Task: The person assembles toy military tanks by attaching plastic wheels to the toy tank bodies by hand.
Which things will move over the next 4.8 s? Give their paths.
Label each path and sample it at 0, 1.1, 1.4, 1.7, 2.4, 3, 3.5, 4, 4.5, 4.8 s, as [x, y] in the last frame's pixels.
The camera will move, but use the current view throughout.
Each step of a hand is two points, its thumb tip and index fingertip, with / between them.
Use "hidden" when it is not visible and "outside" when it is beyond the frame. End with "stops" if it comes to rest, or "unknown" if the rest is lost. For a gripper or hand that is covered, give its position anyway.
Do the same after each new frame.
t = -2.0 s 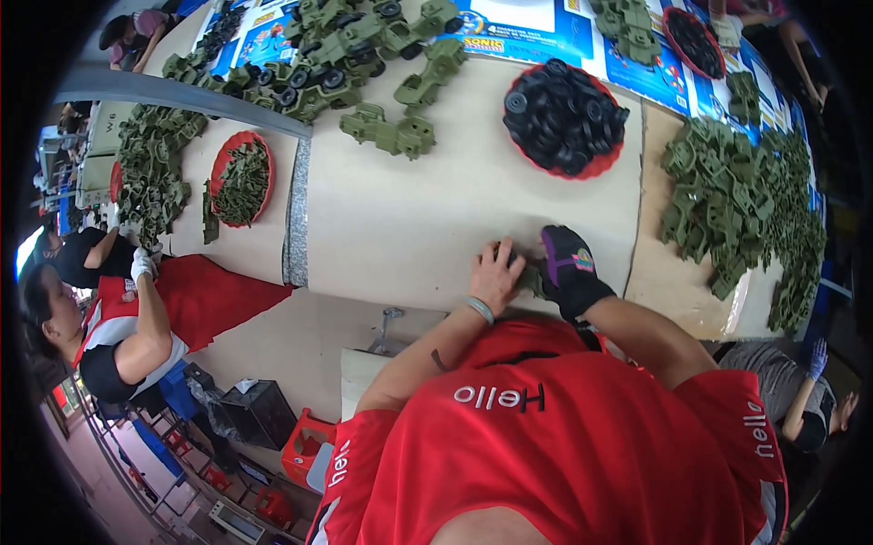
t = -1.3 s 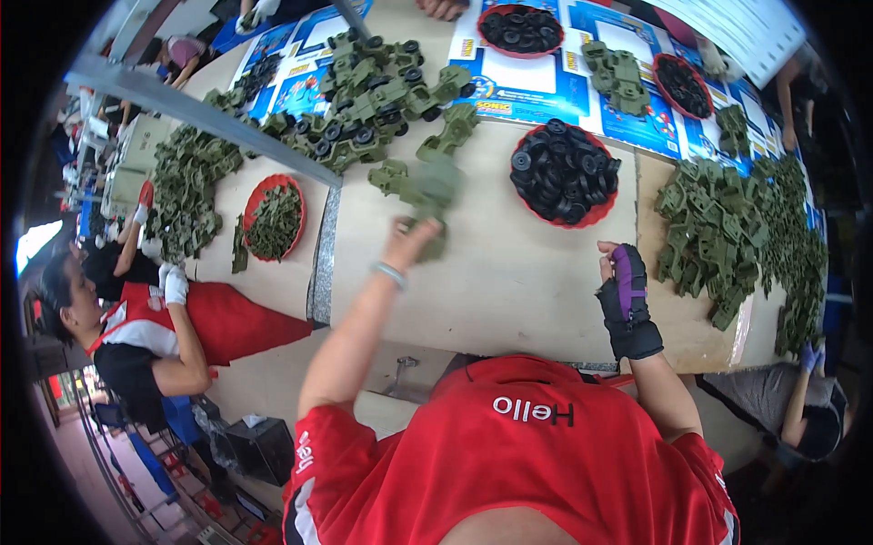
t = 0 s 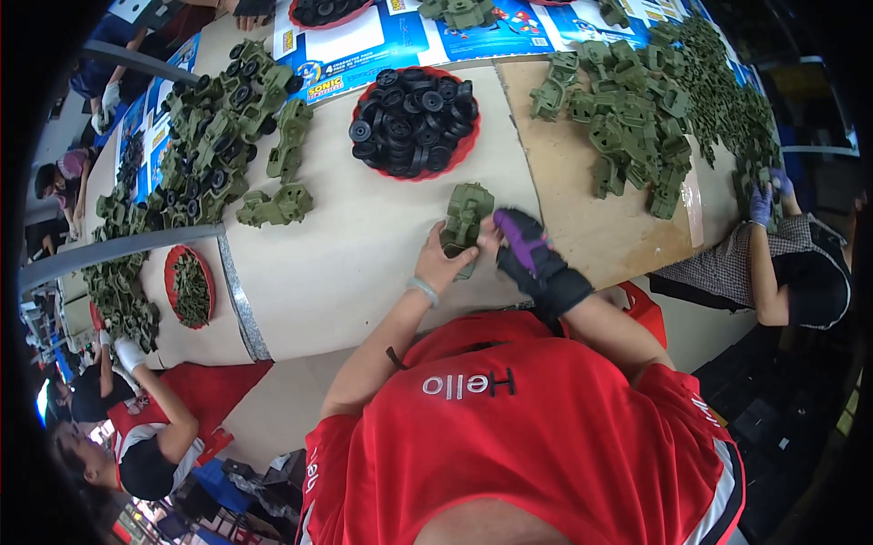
green toy military vehicle: [465, 223] [451, 237] [455, 260] [460, 276] [459, 277] [459, 278] [462, 274] [435, 269] [435, 261] [427, 263]
black plastic wheel: hidden [500, 210] [506, 217] [488, 239] [477, 263] hidden hidden [467, 293] [468, 293] [457, 300]
left hand: [472, 250]/[444, 223] [446, 272]/[420, 240] [429, 293]/[425, 259] [445, 299]/[434, 261] [452, 292]/[441, 267] [456, 292]/[444, 266] [458, 288]/[442, 264] [412, 276]/[382, 238] [459, 270]/[408, 256] [451, 276]/[402, 254]
right hand: [483, 239]/[486, 225] [505, 222]/[502, 208] [511, 228]/[503, 206] [499, 256]/[485, 228] [488, 274]/[480, 257] [460, 267]/[448, 254] [447, 250]/[440, 237] [447, 165]/[448, 143] [464, 170]/[461, 161] [441, 159]/[435, 144]

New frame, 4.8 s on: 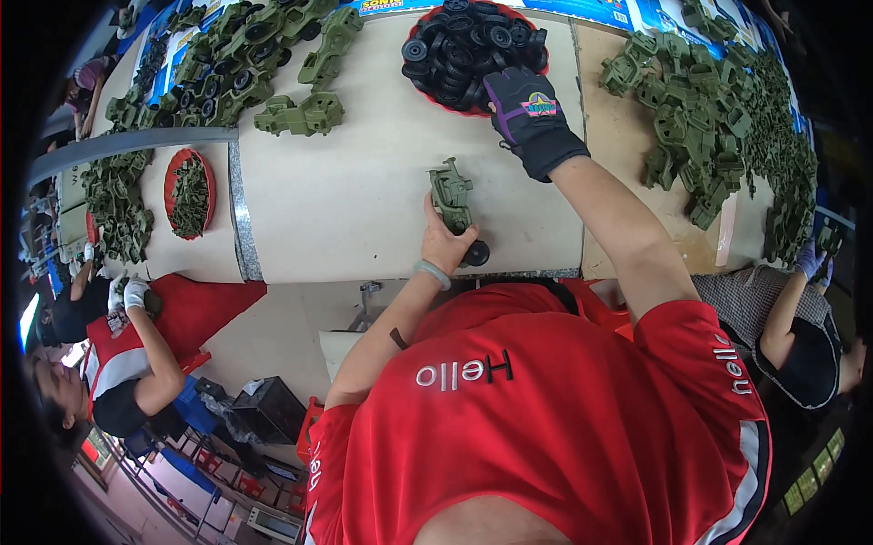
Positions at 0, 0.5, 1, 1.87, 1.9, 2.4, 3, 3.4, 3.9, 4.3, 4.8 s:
green toy military vehicle: [453, 206] [451, 208] [453, 209] [460, 216] [460, 217] [463, 215] [464, 217] [462, 216] [462, 224] [463, 232] [462, 223]
black plastic wheel: [476, 252] [469, 256] [471, 257] [471, 266] [473, 265] [473, 266] [475, 267] [471, 268] [477, 271] [476, 275] [474, 267]
black plastic wheel: hidden hidden [511, 159] [469, 202] [469, 202] [476, 209] [472, 203] stops
left hand: [476, 225]/[428, 190] [475, 229]/[425, 191] [474, 228]/[419, 187] [475, 235]/[434, 187] [476, 235]/[434, 187] [479, 236]/[438, 187] [479, 237]/[438, 187] [478, 237]/[437, 188] [482, 241]/[443, 196] [483, 245]/[445, 196] [465, 252]/[445, 234]
right hand: [495, 100]/[493, 82] [492, 105]/[491, 84] [525, 177]/[511, 158] [481, 216]/[460, 189] [482, 215]/[459, 188] [482, 223]/[468, 195] [481, 220]/[463, 191] [481, 192]/[460, 162] [439, 182]/[441, 173] [439, 192]/[435, 177] [491, 91]/[497, 71]

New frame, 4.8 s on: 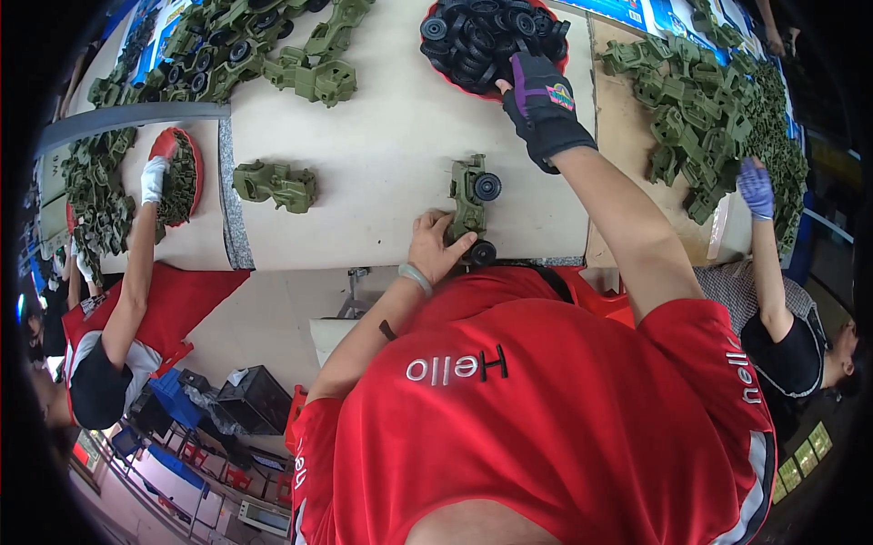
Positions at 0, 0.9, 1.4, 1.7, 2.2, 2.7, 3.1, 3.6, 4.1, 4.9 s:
green toy military vehicle: [469, 208] [486, 223] [477, 222] [476, 222] [474, 226] [474, 225] [463, 203] [458, 195] [461, 199] [462, 202]
black plastic wheel: hidden [541, 163] [500, 214] [499, 213] [494, 219] [489, 225] [485, 230] [483, 225] [472, 237] [475, 236]
left hand: [473, 237]/[451, 219] [460, 248]/[462, 205] [462, 243]/[458, 208] [462, 243]/[458, 207] [467, 243]/[461, 209] [469, 242]/[461, 209] [421, 188]/[430, 145] [495, 222]/[429, 186] [485, 237]/[436, 178] [487, 236]/[439, 176]
right hand: [509, 76]/[516, 58] [545, 179]/[540, 152] [511, 229]/[492, 202] [507, 224]/[492, 200] [479, 189]/[471, 176] [480, 190]/[470, 177] [500, 165]/[507, 151] [506, 82]/[518, 67] [492, 186]/[475, 163] [441, 148]/[430, 127]

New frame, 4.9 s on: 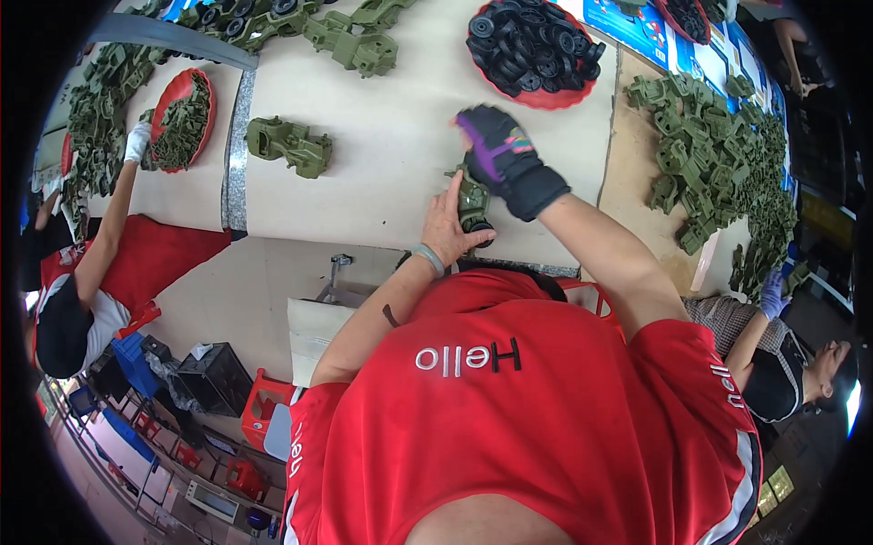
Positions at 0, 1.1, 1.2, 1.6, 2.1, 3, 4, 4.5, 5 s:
green toy military vehicle: [472, 200] [349, 84] [286, 34] hidden hidden hidden hidden hidden hidden
green toy military vehicle: hidden hidden hidden hidden [681, 156] [491, 166] [486, 183] stops
black plastic wheel: [482, 234] [377, 121] [316, 53] hidden hidden hidden hidden hidden hidden
black plastic wheel: hidden [350, 51] [276, 1] hidden hidden hidden hidden hidden hidden
black plastic wheel: hidden hidden hidden hidden hidden hidden [555, 174] [532, 184] [520, 181]
left hand: [491, 237]/[454, 172] [383, 104]/[326, 85] [315, 28]/[259, 31] [286, 15]/[267, 3] [466, 196]/[476, 178] [495, 193]/[473, 135] [471, 213]/[474, 152] stops
right hand: [466, 143]/[459, 121] [536, 161]/[535, 149] [546, 197]/[549, 196] [564, 255]/[564, 244] [671, 164]/[677, 141] [552, 119]/[562, 107] [558, 188]/[564, 172] [535, 200]/[534, 169] [521, 196]/[519, 167]

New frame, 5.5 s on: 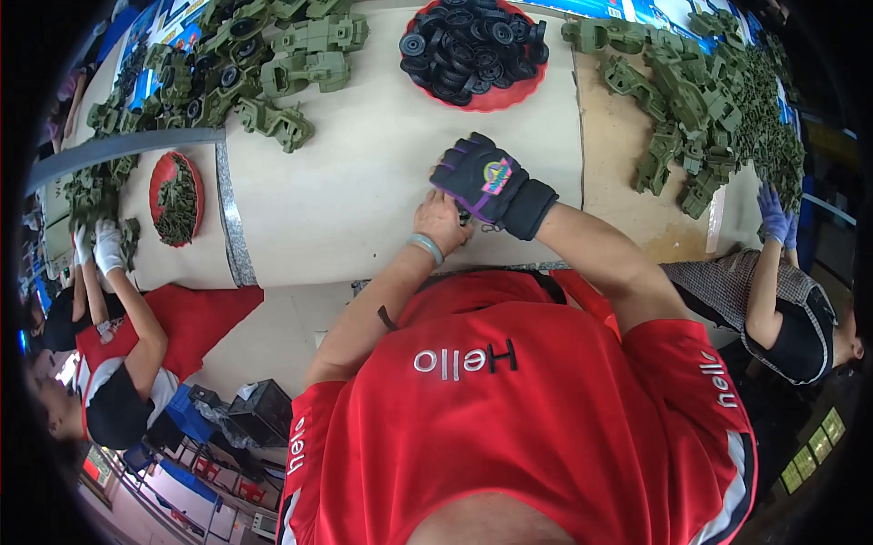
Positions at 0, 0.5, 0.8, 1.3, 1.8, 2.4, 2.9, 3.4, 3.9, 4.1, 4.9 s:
green toy military vehicle: [461, 211] [465, 218] [466, 207] [435, 207] [450, 199] [461, 214] [462, 215] [463, 221] [463, 220] [463, 220] [441, 203]
black plastic wheel: hidden hidden hidden [404, 183] [411, 166] [405, 204] [410, 204] [414, 208] [419, 211] [417, 210] hidden
black plastic wheel: hidden hidden hidden hidden [521, 164] [495, 196] [484, 206] hidden hidden hidden hidden
left hand: [465, 227]/[450, 182] [469, 227]/[456, 176] [469, 227]/[453, 172] [448, 201]/[397, 194] [425, 207]/[441, 157] [449, 232]/[442, 196] [452, 231]/[446, 200] [454, 231]/[448, 203] [456, 233]/[450, 207] [457, 234]/[451, 203] [436, 206]/[427, 194]
right hand: [455, 184]/[446, 170] [455, 196]/[448, 181] [457, 163]/[462, 153] [491, 78]/[483, 56] [526, 158]/[523, 144] [508, 209]/[490, 183] [498, 219]/[477, 197] [461, 192]/[458, 178] [458, 200]/[456, 188] [453, 207]/[449, 194] [512, 112]/[505, 96]

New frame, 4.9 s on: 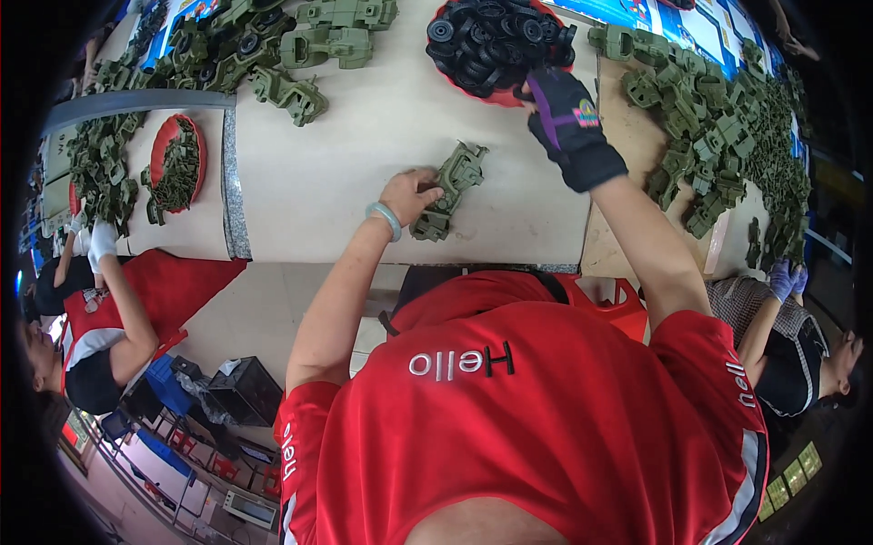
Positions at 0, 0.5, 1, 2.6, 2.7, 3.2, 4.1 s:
black plastic wheel: hidden [528, 160] [473, 180] [424, 170] [416, 184] [414, 169] [418, 190]
black plastic wheel: hidden hidden hidden hidden hidden [527, 165] [496, 196]
left hand: [444, 195]/[435, 182] [459, 224]/[435, 189] [462, 223]/[437, 190] [465, 215]/[441, 200] [473, 200]/[462, 200] [427, 205]/[398, 150] [438, 219]/[433, 183]
right hand: [533, 109]/[529, 92] [535, 179]/[532, 158] [483, 194]/[467, 165] [464, 110]/[479, 91] [488, 74]/[513, 60] [533, 162]/[535, 153] [507, 209]/[489, 183]

